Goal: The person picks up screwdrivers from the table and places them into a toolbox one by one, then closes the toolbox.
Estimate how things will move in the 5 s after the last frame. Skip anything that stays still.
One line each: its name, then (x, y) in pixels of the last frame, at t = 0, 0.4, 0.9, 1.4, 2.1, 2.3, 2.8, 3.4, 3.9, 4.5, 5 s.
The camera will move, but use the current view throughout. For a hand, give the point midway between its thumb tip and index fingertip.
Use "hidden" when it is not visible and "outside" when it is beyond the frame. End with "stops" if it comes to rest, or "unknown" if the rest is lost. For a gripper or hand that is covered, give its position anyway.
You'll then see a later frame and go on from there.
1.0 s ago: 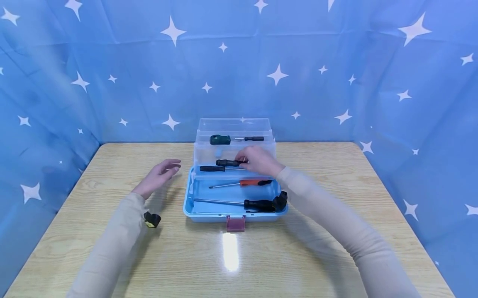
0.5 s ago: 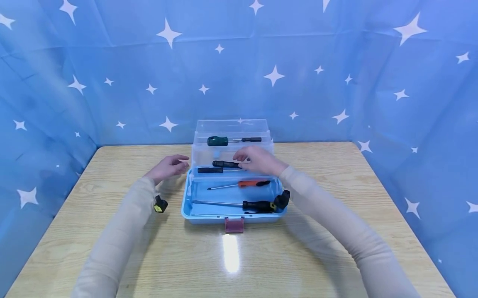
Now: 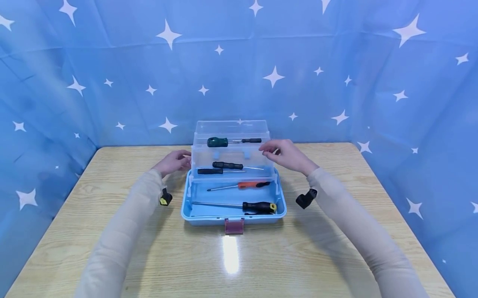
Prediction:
blue toolbox with clear lid: (233, 180) (233, 180) (233, 179) (233, 180) (235, 175) (237, 171) (238, 182) (239, 176) stops
left hand: (196, 157) (198, 156) (197, 155) (197, 155) (196, 149) (198, 147) (192, 155) (205, 173) (221, 173) (227, 172) (226, 173)
right hand: (267, 153) (282, 152) (276, 152) (276, 150) (283, 144) (286, 141) (297, 150) (287, 164) (268, 207) (252, 218) (254, 205)

